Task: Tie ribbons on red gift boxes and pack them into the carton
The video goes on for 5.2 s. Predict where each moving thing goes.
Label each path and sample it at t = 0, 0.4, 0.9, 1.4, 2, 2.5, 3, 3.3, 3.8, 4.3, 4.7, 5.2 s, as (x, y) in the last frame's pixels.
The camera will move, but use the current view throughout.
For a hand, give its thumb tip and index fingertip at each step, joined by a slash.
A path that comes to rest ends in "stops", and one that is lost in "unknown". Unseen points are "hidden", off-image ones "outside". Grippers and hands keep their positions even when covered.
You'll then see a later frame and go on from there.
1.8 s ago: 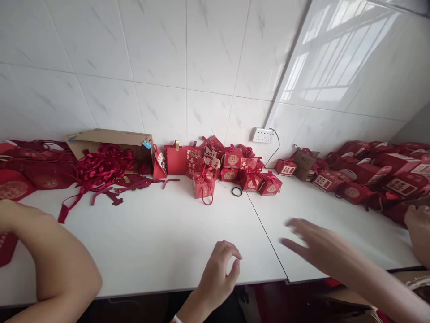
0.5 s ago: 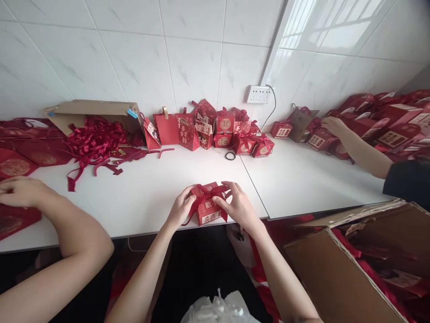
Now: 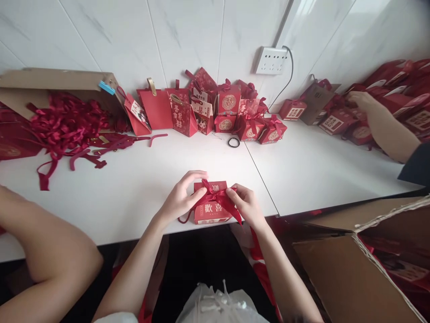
red gift box with gold characters and ribbon bow: (212, 202) (212, 204) (216, 202) (217, 220) (219, 205) (218, 200) (218, 200) (218, 201) (217, 201) (219, 200) (217, 201) (220, 206)
left hand: (204, 186)/(208, 180) (207, 192)/(202, 197) (208, 191)/(205, 189) (210, 190)/(207, 188) (203, 191)/(204, 189) (208, 195)/(203, 195) (204, 190)/(202, 191) (204, 195)/(204, 195) (205, 195)/(202, 194) (204, 189)/(205, 189) (198, 199)/(201, 193) (204, 195)/(198, 206)
right hand: (226, 187)/(229, 199) (236, 189)/(237, 188) (193, 214)/(190, 207) (225, 222)/(221, 223) (222, 227)/(218, 229) (223, 226)/(218, 228) (221, 227)/(218, 229) (220, 228)/(217, 230) (220, 228)/(217, 230) (221, 227)/(217, 229) (222, 230)/(219, 232) (222, 234)/(221, 238)

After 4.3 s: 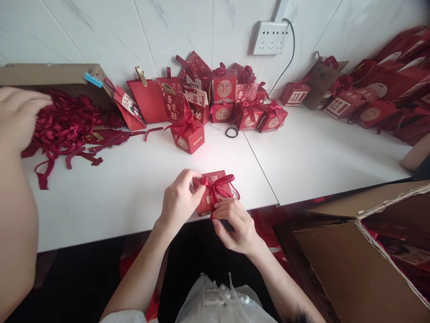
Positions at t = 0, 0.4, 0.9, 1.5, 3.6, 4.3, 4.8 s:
left hand: (200, 182)/(200, 182) (193, 192)/(196, 187) (198, 188)/(194, 200) (203, 192)/(198, 200) unknown
right hand: (217, 220)/(212, 221) (218, 223)/(214, 225) (217, 226)/(216, 230) (217, 225)/(215, 228) outside outside outside

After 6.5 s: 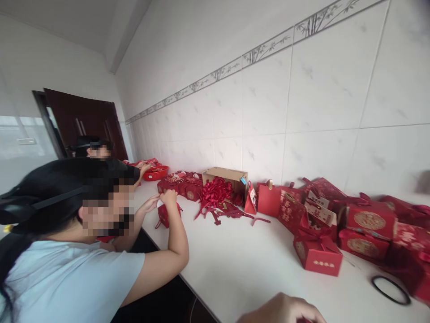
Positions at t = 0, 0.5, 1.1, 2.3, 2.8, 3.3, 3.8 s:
left hand: outside outside outside outside outside (314, 319)/outside outside
right hand: (192, 230)/(193, 224) outside outside outside outside outside outside

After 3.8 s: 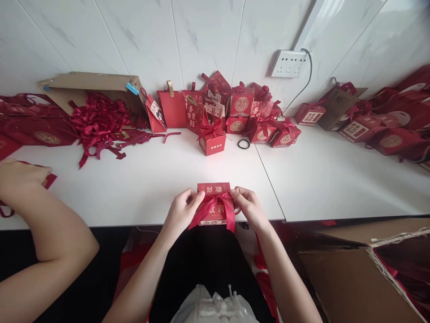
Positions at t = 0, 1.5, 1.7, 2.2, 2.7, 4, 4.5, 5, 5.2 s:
red gift box with gold characters and ribbon bow: (214, 204) (216, 206) (216, 208) (217, 209) (294, 224) outside outside hidden hidden
left hand: (203, 191)/(190, 206) (201, 190)/(190, 204) (201, 189)/(190, 203) (209, 203)/(202, 209) (301, 262)/(300, 271) (409, 295)/(387, 290) (415, 305)/(392, 296) (272, 220)/(277, 216) (233, 208)/(234, 213)
right hand: (230, 189)/(236, 203) (216, 234)/(207, 233) (209, 262)/(204, 253) (217, 229)/(232, 188) (281, 245)/(349, 221) outside outside unknown

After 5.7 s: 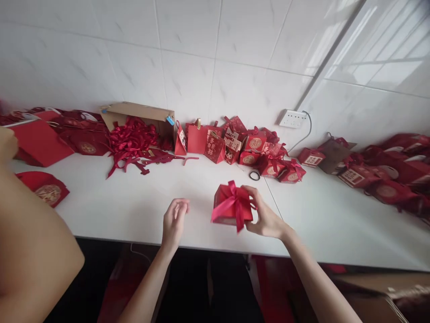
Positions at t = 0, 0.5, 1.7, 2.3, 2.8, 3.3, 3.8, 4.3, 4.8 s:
plain-topped red gift box with ribbon bow: (232, 205) (234, 226) (236, 226) (234, 228) (234, 230) (249, 229) outside hidden outside
left hand: (188, 204)/(192, 206) (234, 204)/(227, 208) (234, 219)/(235, 222) (226, 208)/(219, 206) (223, 215)/(217, 226) (250, 237)/(247, 240) (341, 243)/(336, 252) outside outside
right hand: (243, 220)/(239, 187) (249, 227)/(250, 221) (235, 251)/(227, 250) (257, 231)/(258, 220) (248, 214)/(256, 231) (248, 254)/(264, 212) outside unknown

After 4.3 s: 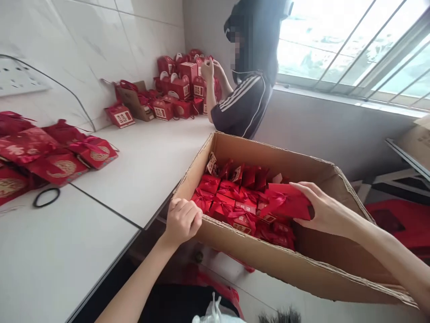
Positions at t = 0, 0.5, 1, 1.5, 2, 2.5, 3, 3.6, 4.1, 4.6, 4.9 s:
plain-topped red gift box with ribbon bow: (286, 203) (272, 224) hidden hidden hidden hidden hidden hidden hidden hidden hidden
red gift box with gold emblem and ribbon bow: (59, 167) (59, 167) (59, 167) (69, 192) (80, 223) (61, 280) (62, 290) (48, 305) (52, 293) (146, 230) (188, 215)
left hand: (198, 211)/(199, 218) (199, 211)/(200, 217) (162, 222)/(166, 211) outside outside outside outside outside outside (68, 282)/(81, 280) (167, 239)/(171, 225)
right hand: (295, 216)/(289, 187) (275, 236)/(272, 212) unknown

